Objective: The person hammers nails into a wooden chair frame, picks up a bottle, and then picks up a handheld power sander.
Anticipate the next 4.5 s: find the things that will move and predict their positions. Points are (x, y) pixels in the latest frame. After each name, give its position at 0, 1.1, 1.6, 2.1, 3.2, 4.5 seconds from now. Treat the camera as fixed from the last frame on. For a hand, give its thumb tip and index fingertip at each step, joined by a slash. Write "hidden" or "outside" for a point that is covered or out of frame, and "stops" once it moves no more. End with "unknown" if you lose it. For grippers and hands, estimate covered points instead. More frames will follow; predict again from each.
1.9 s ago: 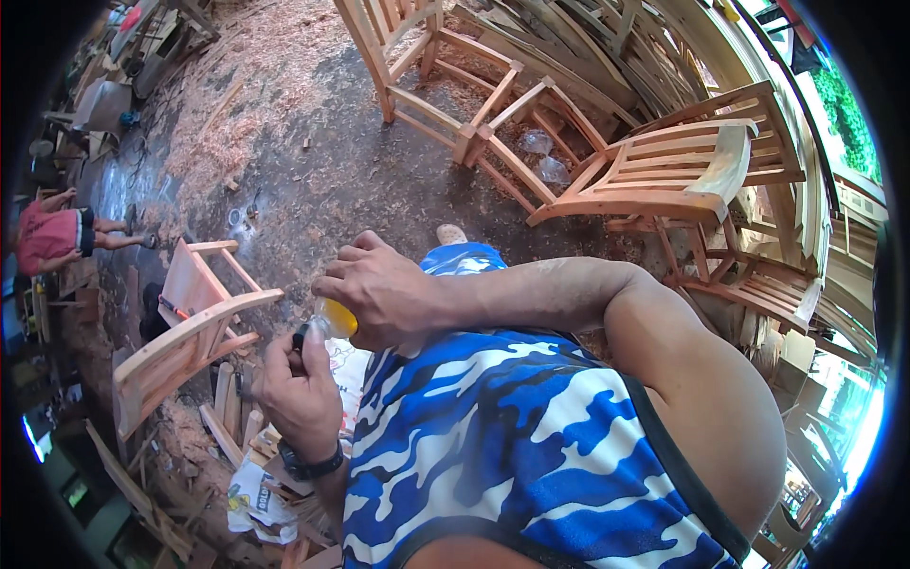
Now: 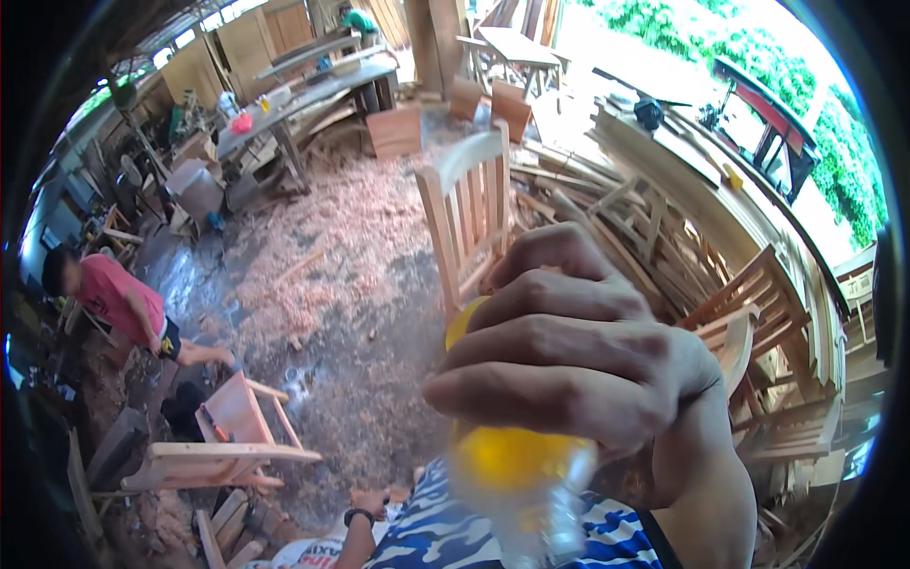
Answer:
plastic bottle of yellow drink: (512, 427) (487, 385) (487, 411) (526, 397) (459, 392) (364, 567)
left hand: (388, 492)/(386, 505) (398, 493)/(399, 505) (402, 491)/(402, 502) (402, 490)/(402, 499) (439, 406)/(429, 398) (395, 526)/(365, 509)
right hand: (465, 452)/(438, 389) (386, 521)/outside outside outside (478, 398)/(459, 346) (404, 520)/(368, 505)

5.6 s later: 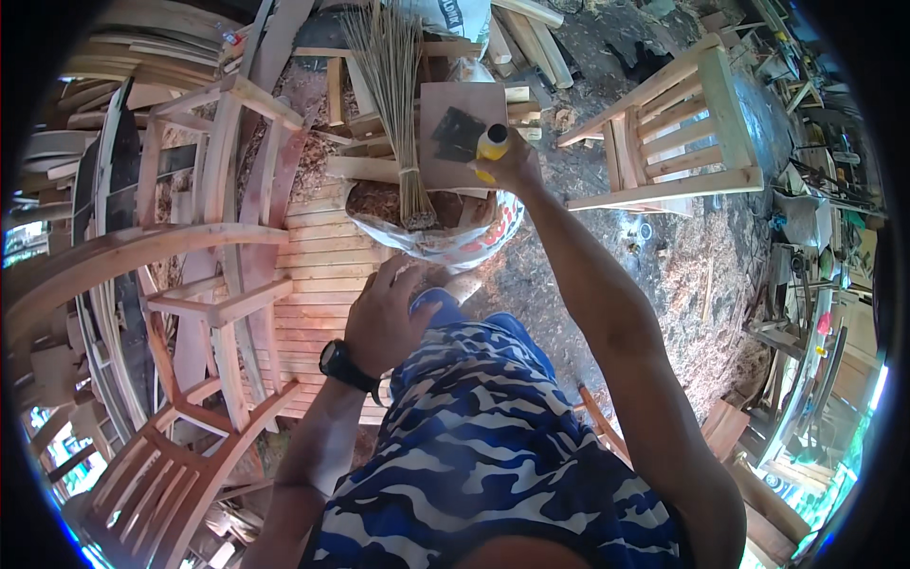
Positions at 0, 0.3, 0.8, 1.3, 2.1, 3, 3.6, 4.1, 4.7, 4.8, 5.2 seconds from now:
wooden chair with solid seat: (654, 145) (654, 145) (654, 145) (654, 145) (654, 145) (653, 139) (647, 146) (645, 132) (674, 121) (674, 120) (675, 128)
left hand: (437, 306)/(418, 270) (435, 284)/(420, 247) (489, 247)/(488, 203) (610, 240)/(617, 203) (737, 121)/(700, 101) (742, 145)/(719, 123) (740, 147)/(710, 124) (737, 133)/(711, 112) (759, 112)/(737, 96) (755, 95)/(734, 81) (742, 53)/(723, 52)
right hand: (472, 166)/(494, 136) (468, 170)/(488, 135) (477, 185)/(512, 129) (586, 296)/(608, 273) (641, 329)/(637, 333) (679, 176)/(655, 169) (648, 182)/(632, 198) (641, 173)/(626, 183) (668, 155)/(658, 149) (671, 152)/(662, 144) (685, 156)/(674, 149)

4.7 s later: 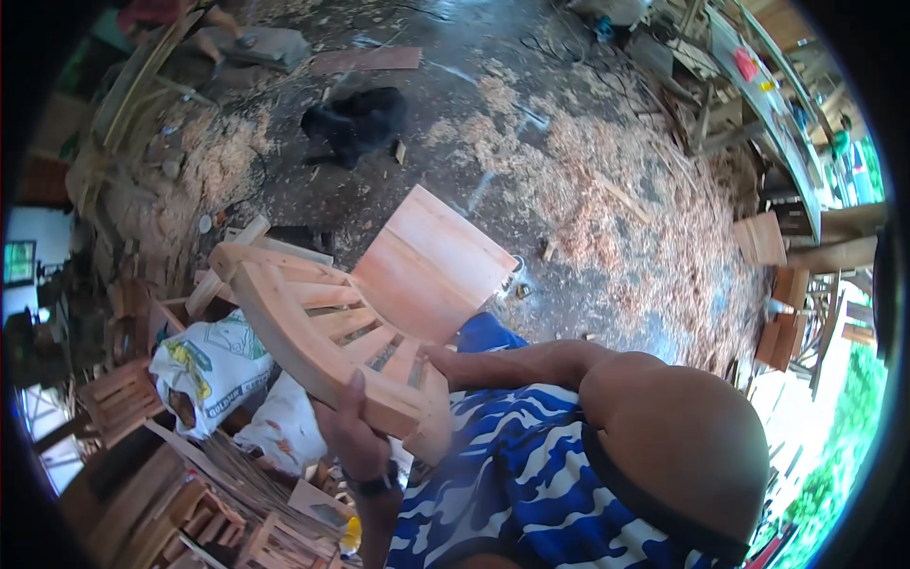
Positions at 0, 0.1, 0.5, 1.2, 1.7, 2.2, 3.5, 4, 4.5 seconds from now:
wooden chair with solid seat: (377, 306) (377, 302) (389, 303) (401, 288) (548, 304) (709, 343) (747, 373) (749, 381) (749, 381)
seatless wooden chair frame: (666, 470) (666, 470) (666, 470) (666, 470) (666, 470) (666, 470) (666, 470) (666, 470) (694, 464)
left hand: (347, 376)/(327, 354) (318, 339)/(303, 322) (250, 260)/(264, 253) (229, 194)/(270, 192) (651, 112)/(655, 124) (837, 290)/(811, 292) (818, 342)/(810, 347) (807, 395)/(805, 400) (750, 467)/(737, 466)
right hand: (412, 347)/(398, 362) (411, 339)/(396, 352) (421, 329)/(407, 338) (423, 350)/(418, 340) (532, 375)/(519, 362) (677, 382)/(672, 369) (742, 383)/(730, 373) (644, 450)/(644, 434) (666, 471)/(670, 460)

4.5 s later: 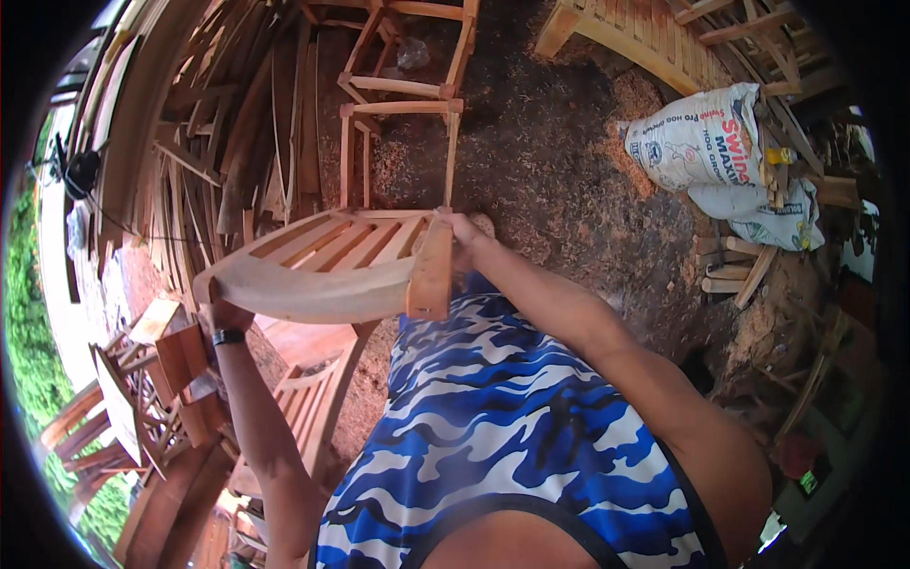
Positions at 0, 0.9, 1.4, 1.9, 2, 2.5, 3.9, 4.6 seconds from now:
seatless wooden chair frame: (370, 239) (403, 215) (555, 258) (651, 312) (662, 316) (697, 319) (724, 306) (724, 306)
left hand: (203, 286)/(234, 269) (333, 179)/(345, 187) (583, 206)/(570, 215) (728, 280)/(711, 285) (738, 286)/(722, 291) (756, 309)/(747, 309) (674, 361)/(667, 357) (708, 331)/(706, 328)
right hand: (430, 210)/(423, 226) (502, 246)/(502, 254) (609, 352)/(601, 346) (664, 401)/(662, 386) (674, 396)/(672, 381) (711, 376)/(715, 360) (657, 456)/(653, 457) (692, 435)/(688, 435)

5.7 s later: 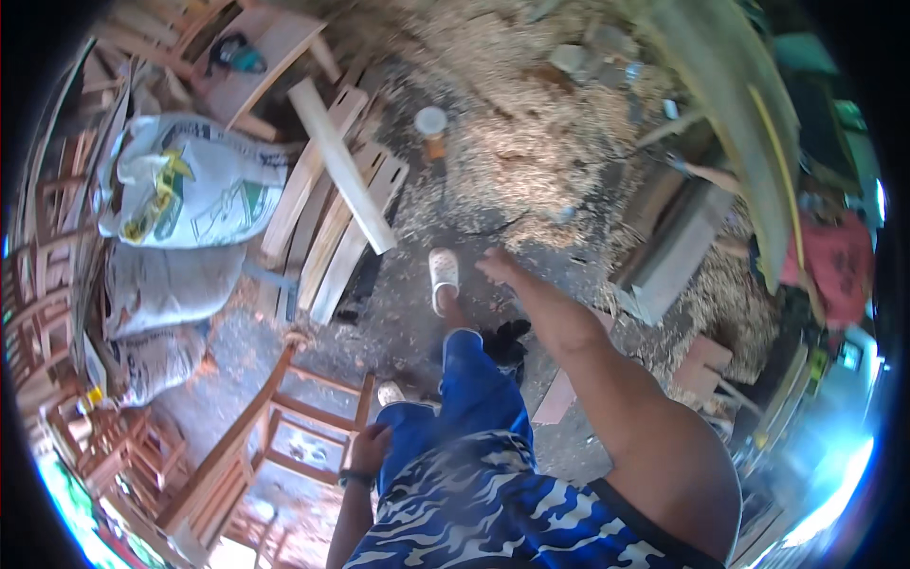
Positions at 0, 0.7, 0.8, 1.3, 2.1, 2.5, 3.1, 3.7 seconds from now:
orange and gray power sander: (434, 142) (434, 142) (434, 142) (424, 239) (289, 524) (276, 528) (347, 506) (378, 486)
left hand: (391, 430)/(389, 425) (511, 297)/(508, 288) (506, 295)/(504, 287) (470, 320)/(442, 306) (431, 487)/(428, 467) (421, 498)/(420, 480) (408, 507)/(401, 477) (421, 496)/(417, 471)
right hand: (474, 260)/(481, 258) (452, 174)/(458, 171) (450, 171)/(455, 168) (441, 230)/(444, 235) (309, 526)/(297, 506) (311, 560)/(294, 538) (371, 487)/(369, 474) (384, 456)/(387, 446)

